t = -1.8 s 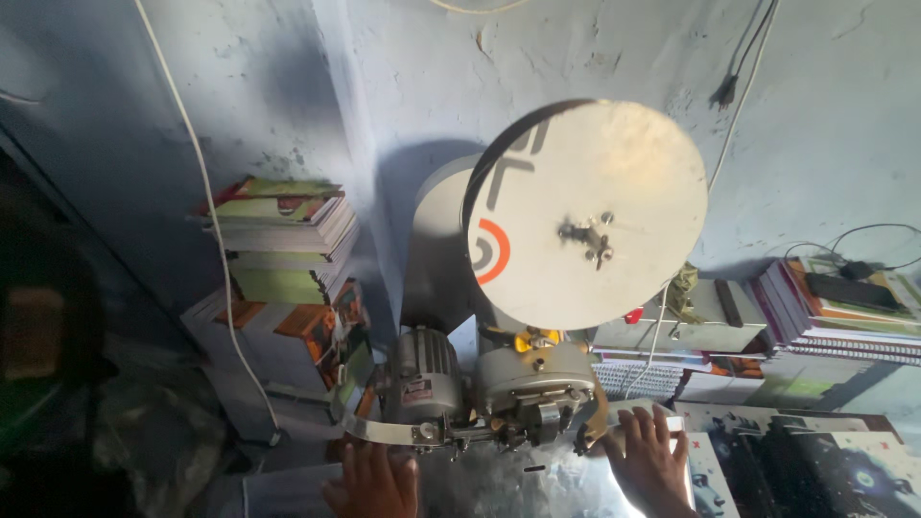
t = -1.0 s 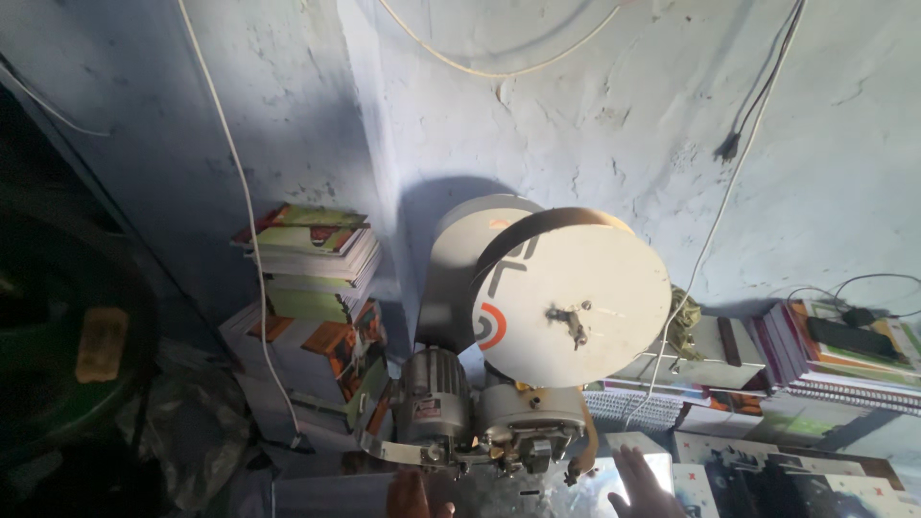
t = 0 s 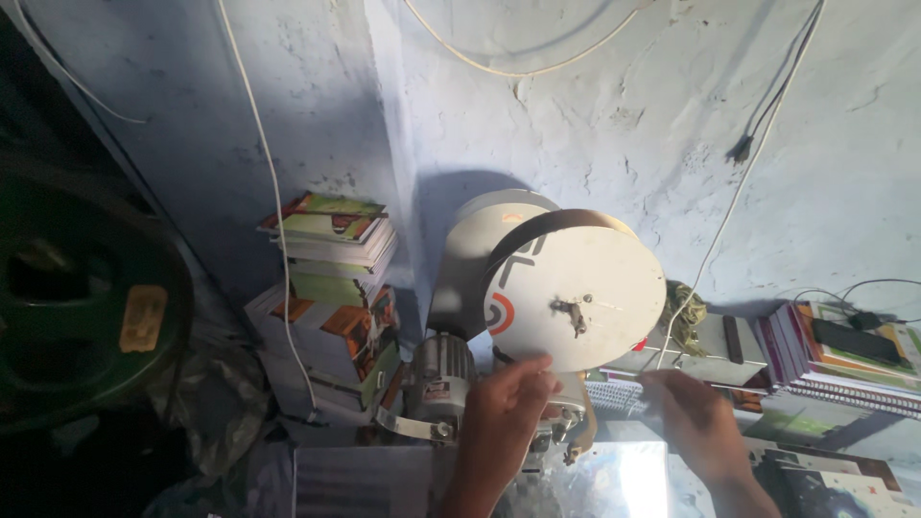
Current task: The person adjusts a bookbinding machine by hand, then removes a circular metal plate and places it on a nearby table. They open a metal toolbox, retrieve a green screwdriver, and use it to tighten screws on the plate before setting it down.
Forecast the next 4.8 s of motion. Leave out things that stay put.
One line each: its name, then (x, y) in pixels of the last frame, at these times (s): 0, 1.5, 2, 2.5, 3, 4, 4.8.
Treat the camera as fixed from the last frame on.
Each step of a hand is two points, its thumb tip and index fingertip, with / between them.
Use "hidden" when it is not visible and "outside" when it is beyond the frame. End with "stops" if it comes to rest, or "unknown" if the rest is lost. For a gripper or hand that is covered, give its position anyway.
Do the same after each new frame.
round grey metal plate (wire spool): (574, 294) (583, 305) (587, 299) (595, 324) (600, 349) (442, 357) (417, 454)
thin metal retaining pin: (577, 319) (628, 307) (645, 300) (664, 313) (689, 345) hidden hidden
left hand: (547, 379)/(552, 367) (541, 310)/(468, 267) (554, 305)/(531, 277) (561, 324)/(533, 291) (551, 341)/(527, 311) (365, 360)/(388, 318) (312, 428)/(377, 352)
right hand: (655, 391)/(650, 393) (640, 302)/(630, 298) (662, 298)/(651, 287) (682, 313)/(672, 309) (713, 336)/(693, 329) (592, 298)/(577, 300) (590, 301)/(580, 304)

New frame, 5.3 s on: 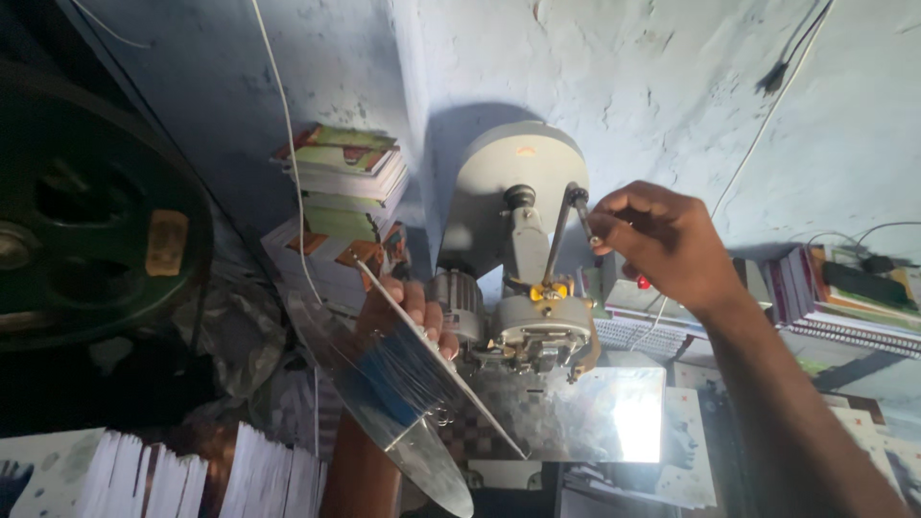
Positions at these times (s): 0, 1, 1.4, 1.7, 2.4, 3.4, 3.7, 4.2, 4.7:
round grey metal plate (wire spool): (407, 386) (437, 390) (459, 388) (471, 392) (478, 382) (460, 353) (448, 332) (433, 314) (427, 296)
left hand: (363, 343)/(395, 291) (356, 350)/(419, 300) (367, 353)/(422, 306) (383, 354)/(437, 303) (396, 349)/(428, 316) (403, 340)/(399, 310) (394, 319)/(391, 296) (384, 286)/(382, 267) (393, 262)/(408, 246)
right hand: (600, 224)/(594, 223) (607, 231)/(607, 231) (612, 229)/(605, 223) (613, 231)/(602, 227) (600, 244)/(600, 233) (600, 377)/(617, 330) (582, 396)/(611, 332) (556, 397)/(562, 369) (548, 390)/(563, 379)

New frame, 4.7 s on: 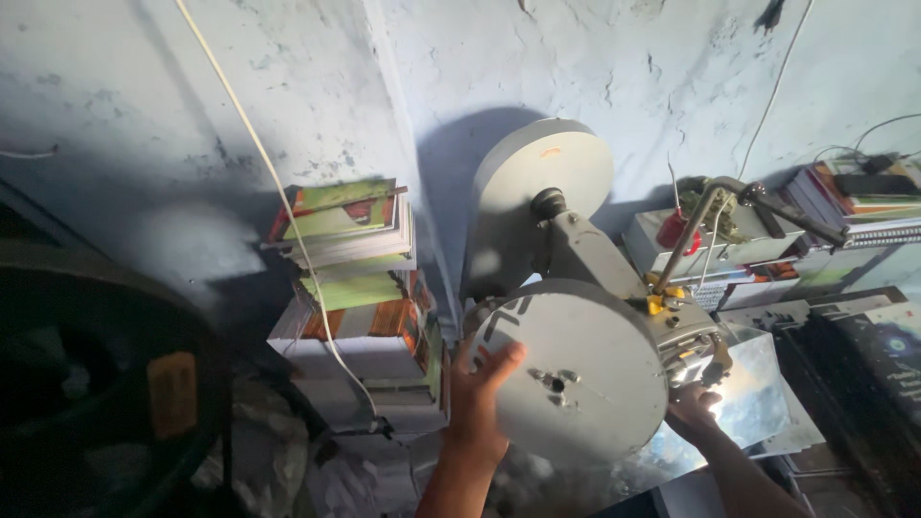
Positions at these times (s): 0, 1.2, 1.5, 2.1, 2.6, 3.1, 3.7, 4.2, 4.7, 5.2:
round grey metal plate (wire spool): (567, 374) (720, 429) (789, 508) outside outside outside outside outside outside outside
left hand: (517, 351)/(509, 321) (654, 397)/(612, 363) (720, 475)/(680, 428) outside outside outside outside outside outside outside
right hand: (644, 397)/(649, 378) (873, 517)/(789, 404) outside/(839, 480) outside outside outside outside outside outside outside

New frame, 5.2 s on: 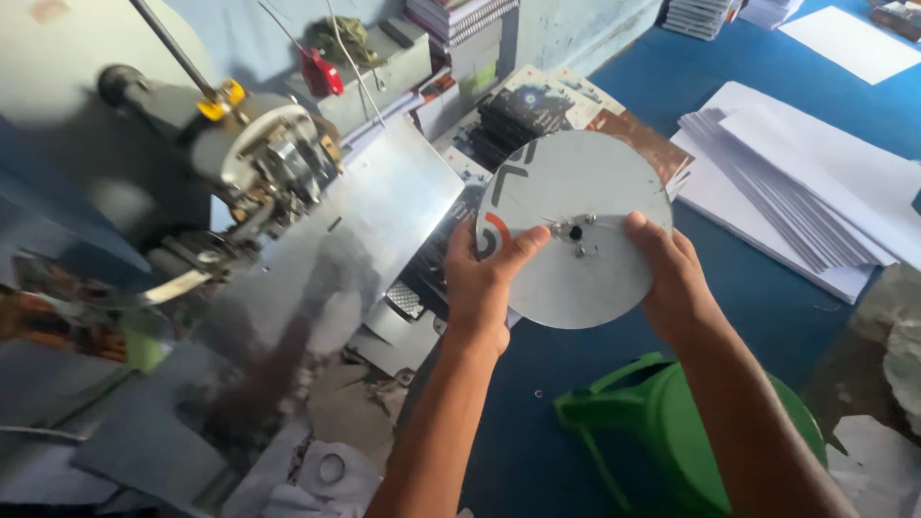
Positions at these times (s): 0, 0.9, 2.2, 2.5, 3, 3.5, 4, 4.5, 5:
round grey metal plate (wire spool): (574, 229) (556, 313) (524, 329) (522, 326) (515, 321) (514, 326) (514, 337) (510, 342) (516, 336)
dark round washer: hidden hidden hidden hidden hidden hidden (567, 324) (541, 324) (547, 316)
left hand: (540, 232)/(515, 216) (531, 324)/(518, 307) (503, 335)/(489, 319) (500, 332)/(488, 318) (493, 326)/(481, 312) (493, 330)/(481, 315) (497, 340)/(483, 325) (493, 347)/(479, 332) (497, 342)/(481, 322)
right hand: (644, 220)/(615, 218) (596, 312)/(582, 299) (533, 367)/(538, 368) (530, 380)/(534, 380) (536, 381)/(535, 378) (534, 362)/(537, 360) (575, 324)/(560, 314) (547, 324)/(540, 325) (554, 316)/(546, 319)

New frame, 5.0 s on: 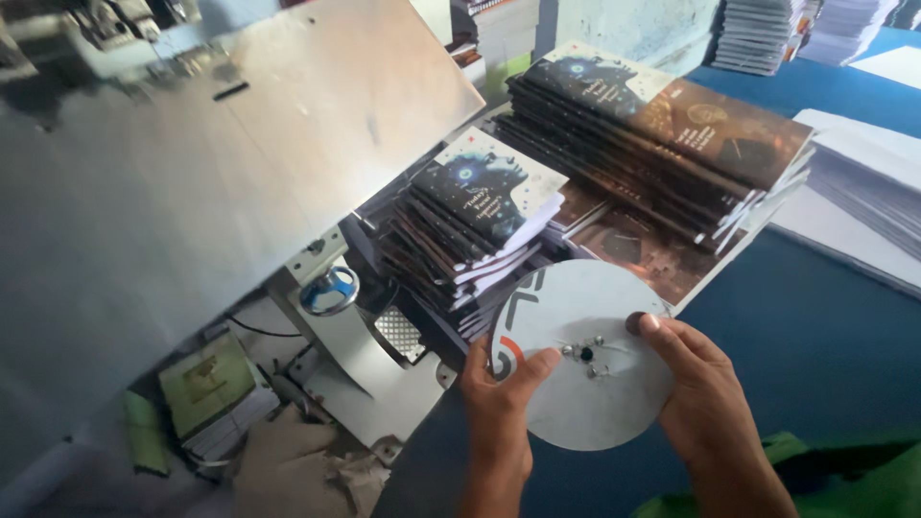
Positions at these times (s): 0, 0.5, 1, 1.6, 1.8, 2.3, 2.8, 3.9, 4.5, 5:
round grey metal plate (wire spool): (583, 354) (622, 212) outside hidden hidden hidden hidden hidden hidden hidden
dark round washer: (636, 324) (699, 175) outside hidden hidden hidden hidden hidden hidden hidden
left hand: (550, 357)/(521, 325) (577, 195)/(537, 184) unknown
right hand: (652, 323)/(633, 332) (732, 170)/(699, 185) outside unknown

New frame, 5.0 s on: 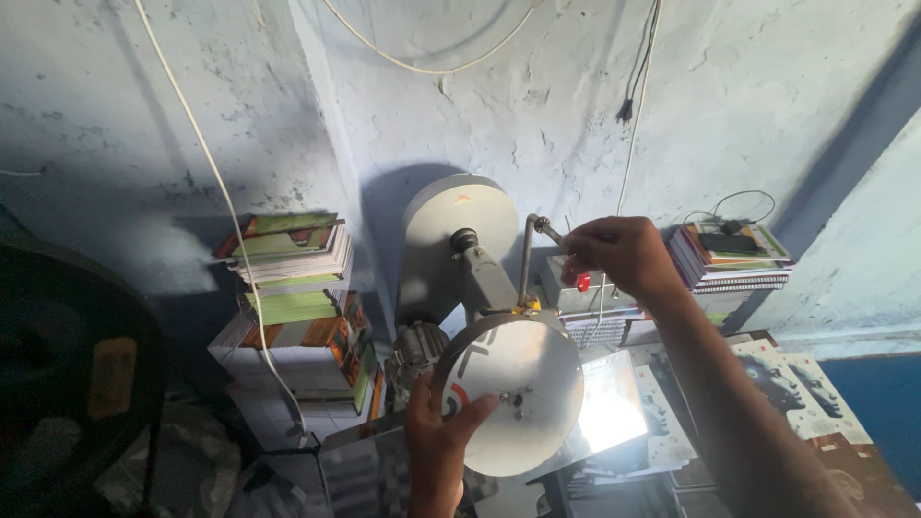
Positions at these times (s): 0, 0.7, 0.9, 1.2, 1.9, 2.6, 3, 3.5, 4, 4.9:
round grey metal plate (wire spool): (508, 396) (518, 392) (527, 398) (541, 408) (532, 406) (528, 406) (531, 405) (537, 402) (539, 400) (531, 398)
small silver ring washer: hidden hidden hidden hidden (579, 271) (565, 240) hidden hidden hidden hidden
left hand: (491, 400)/(465, 370) (488, 384)/(476, 372) (497, 387)/(484, 376) (505, 392)/(498, 382) (500, 391)/(493, 381) (498, 391)/(488, 381) (500, 391)/(492, 378) stops
right hand: (572, 241)/(568, 242) (555, 314)/(545, 313) (542, 332)/(534, 332) (518, 371)/(520, 375) (592, 275)/(582, 267) (579, 250)/(575, 235) (580, 249)/(579, 233) (545, 344)/(546, 330) (518, 369)/(513, 362) (558, 316)/(549, 301)

